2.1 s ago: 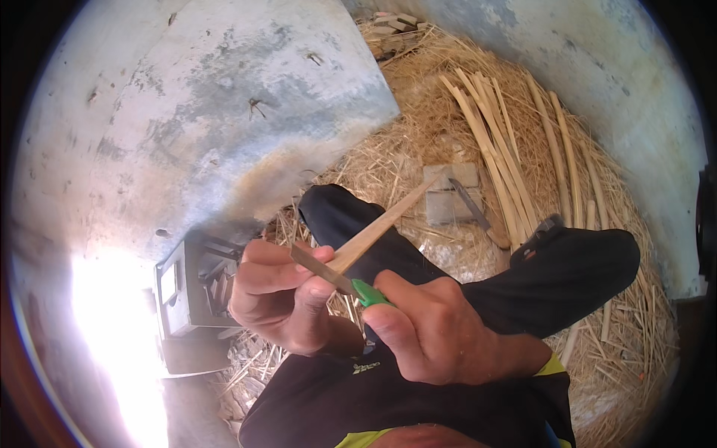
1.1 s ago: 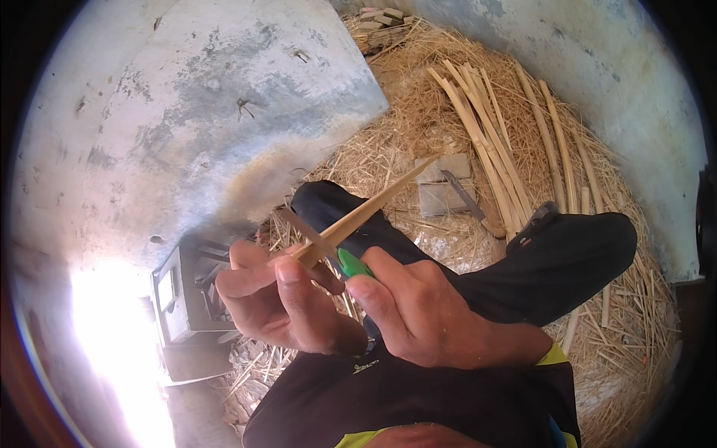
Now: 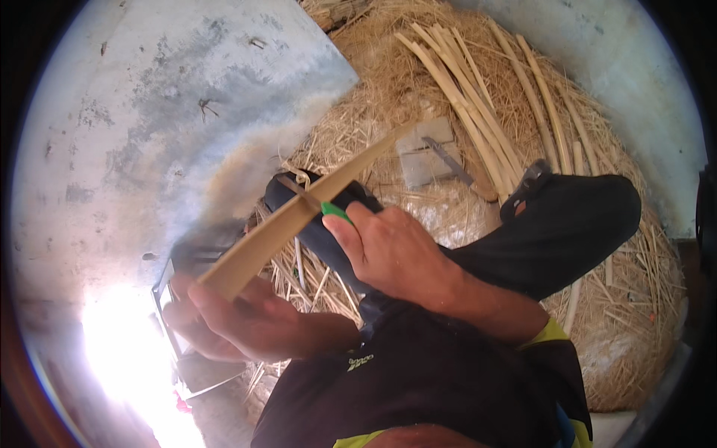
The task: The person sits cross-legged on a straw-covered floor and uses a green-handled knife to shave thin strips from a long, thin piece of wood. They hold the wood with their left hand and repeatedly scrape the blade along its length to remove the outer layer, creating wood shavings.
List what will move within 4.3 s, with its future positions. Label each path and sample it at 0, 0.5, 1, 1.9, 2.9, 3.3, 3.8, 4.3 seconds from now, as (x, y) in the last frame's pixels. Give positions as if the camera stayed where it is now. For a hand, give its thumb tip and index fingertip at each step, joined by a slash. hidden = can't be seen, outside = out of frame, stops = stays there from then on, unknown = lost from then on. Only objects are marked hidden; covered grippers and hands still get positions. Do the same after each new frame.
long thin bamboo strip: (317, 195) (319, 196) (326, 196) (331, 189) (336, 197) (337, 206) (324, 198) (309, 208)
green-handled knife: (323, 207) (324, 203) (371, 173) (385, 160) (387, 148) (351, 206) (345, 185) (404, 168)
left hand: (182, 290)/(198, 295) (188, 299)/(201, 293) (194, 301)/(206, 294) (180, 301)/(190, 299) (208, 317)/(210, 303) (184, 321)/(204, 301) (209, 274)/(198, 278) (195, 302)/(203, 291)
right hand: (336, 218)/(366, 233) (335, 216)/(357, 230) (376, 178)/(385, 193) (389, 159)/(403, 176) (395, 153)/(396, 185) (364, 208)/(381, 232) (357, 193)/(376, 215) (408, 173)/(417, 197)

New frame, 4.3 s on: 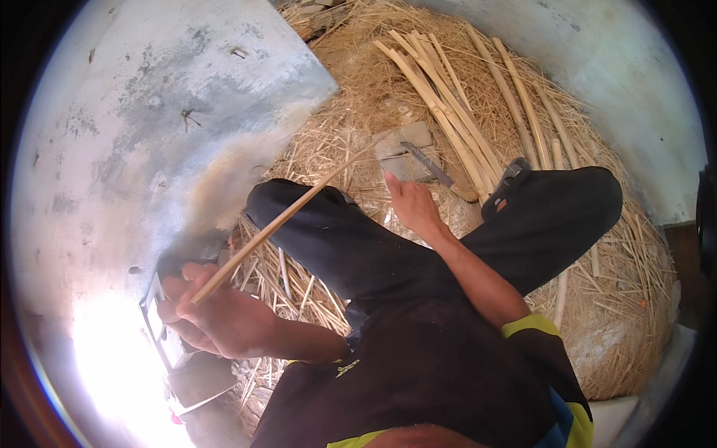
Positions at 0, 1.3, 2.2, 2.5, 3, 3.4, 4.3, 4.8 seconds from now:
long thin bamboo strip: (291, 209) (314, 187) (288, 204) (281, 216) (306, 201) (314, 194) (299, 203) (298, 200)
green-handled knife: (383, 171) (388, 159) (275, 246) (328, 195) (305, 219) (339, 186) (358, 175) (356, 169)
left hand: (182, 305)/(190, 295) (177, 308)/(198, 307) (168, 312)/(204, 301) (177, 315)/(214, 308) (179, 311)/(225, 311) (173, 321)/(226, 321) (179, 317)/(232, 329) (174, 312)/(227, 327)
right hand: (388, 176)/(398, 200) (390, 162)/(402, 173) (290, 259)/(318, 258) (332, 215)/(353, 221) (324, 221)/(343, 236) (341, 197)/(362, 210) (355, 183)/(375, 193) (366, 168)/(378, 181)

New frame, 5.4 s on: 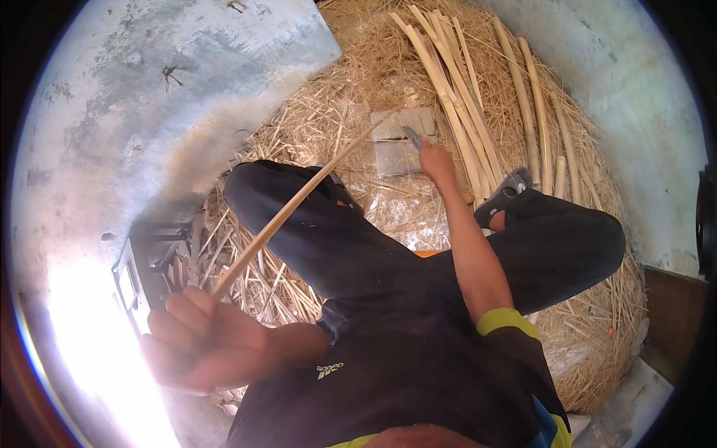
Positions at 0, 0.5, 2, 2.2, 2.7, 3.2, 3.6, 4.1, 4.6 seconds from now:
long thin bamboo strip: (291, 206) (303, 205) (285, 243) (290, 254) (294, 265) (284, 253) (280, 251) (287, 255) (301, 240)
green-handled knife: (419, 139) (310, 229) (274, 265) (269, 294) (309, 234) (318, 220) (315, 213) (341, 187) (338, 171)
left hand: (140, 358)/(190, 365) (165, 355)/(218, 335) outside/(178, 434) outside/(199, 444) (167, 434)/(213, 420) (143, 406)/(190, 403) (139, 400)/(187, 397) (136, 394)/(187, 395) (129, 395)/(177, 392)
right hand: (422, 139)/(423, 153) (327, 246)/(349, 256) (293, 281)/(328, 280) (288, 309)/(320, 301) (320, 252)/(339, 259) (321, 242)/(349, 251) (319, 239)/(350, 244) (349, 195)/(370, 208) (360, 169)/(377, 188)

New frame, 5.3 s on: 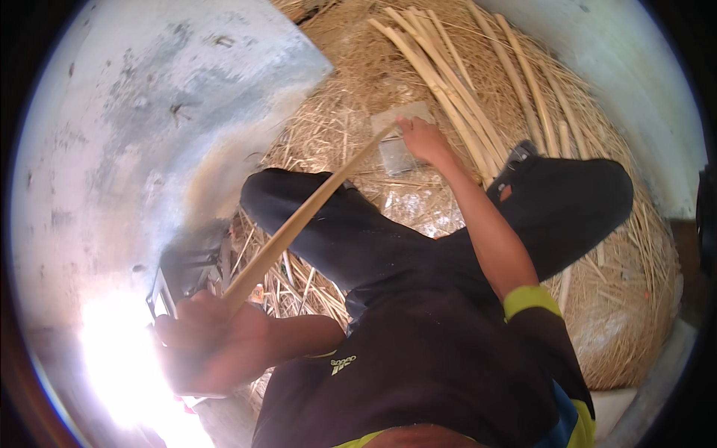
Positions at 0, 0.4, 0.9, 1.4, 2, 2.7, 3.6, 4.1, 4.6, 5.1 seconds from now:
long thin bamboo strip: (307, 211) (284, 237) (288, 231) (298, 230) (304, 214) (294, 214) (298, 208) (296, 217) (259, 240) (280, 238)
green-handled knife: (398, 121) (280, 276) (293, 246) (369, 180) (307, 226) (334, 188) (355, 155) (361, 119) (316, 214) (279, 286)
left hand: (149, 369)/(193, 359) (151, 386)/(214, 376) (154, 375)/(207, 369) (150, 373)/(207, 370) (150, 381)/(204, 373) (148, 367)/(195, 366) (144, 361)/(191, 362) (148, 369)/(197, 368) (149, 371)/(205, 367) (148, 373)/(212, 368)
right hand: (402, 122)/(407, 139) (303, 283)/(327, 284) (311, 265)/(342, 266) (357, 199)/(379, 212) (324, 230)/(348, 241) (349, 191)/(366, 210) (370, 152)/(386, 162) (369, 134)/(373, 154) (339, 242)/(332, 231) (307, 302)/(324, 289)

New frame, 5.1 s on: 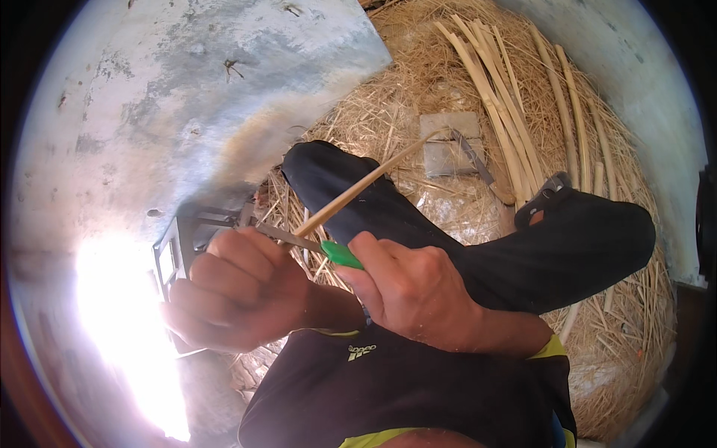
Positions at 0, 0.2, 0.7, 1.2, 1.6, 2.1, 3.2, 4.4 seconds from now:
long thin bamboo strip: (350, 195) (337, 201) (343, 206) (345, 196) (349, 185) (340, 181) (337, 167) (326, 180)
green-handled knife: (324, 248) (314, 242) (350, 209) (389, 183) (395, 167) (396, 161) (416, 134) (338, 185)
left hand: (157, 308)/(234, 316) (159, 307)/(230, 308) (175, 309)/(238, 314) (187, 311)/(215, 307) (188, 270)/(166, 265) (148, 265)/(199, 290) (150, 236)/(187, 257) (145, 262)/(201, 282)
right hand: (348, 269)/(368, 261) (340, 270)/(364, 260) (368, 231)/(387, 226) (396, 199)/(414, 201) (405, 182)/(418, 182) (403, 174)/(415, 168) (424, 146)/(431, 144) (355, 204)/(363, 192)

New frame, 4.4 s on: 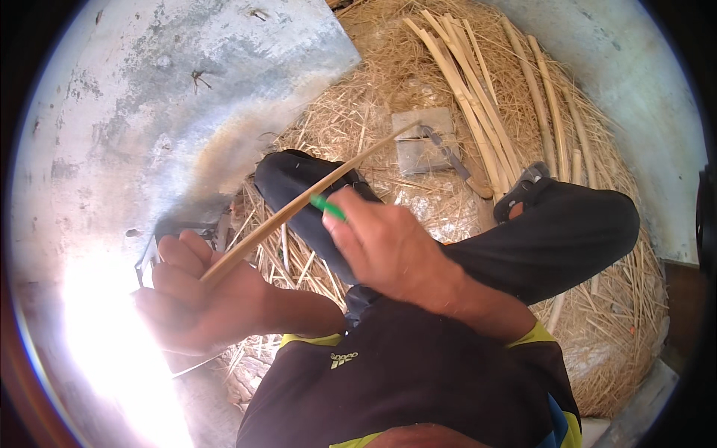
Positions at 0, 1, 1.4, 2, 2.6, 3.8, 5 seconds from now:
long thin bamboo strip: (303, 200) (313, 207) (322, 208) (328, 195) (317, 207) (315, 213) (332, 207)
green-handled knife: (315, 200) (326, 197) (342, 190) (371, 167) (390, 149) (336, 212) (337, 216)
left hand: (129, 305)/(187, 318) (136, 311)/(192, 318) (143, 315)/(199, 323) (138, 304)/(192, 320) (135, 301)/(191, 321) (163, 357)/(216, 350) (177, 358)/(223, 345)
right hand: (334, 219)/(341, 205) (344, 218)/(353, 208) (359, 205)/(372, 200) (382, 179)/(389, 175) (397, 159)/(402, 152) (349, 223)/(369, 231) (352, 226)/(376, 228)

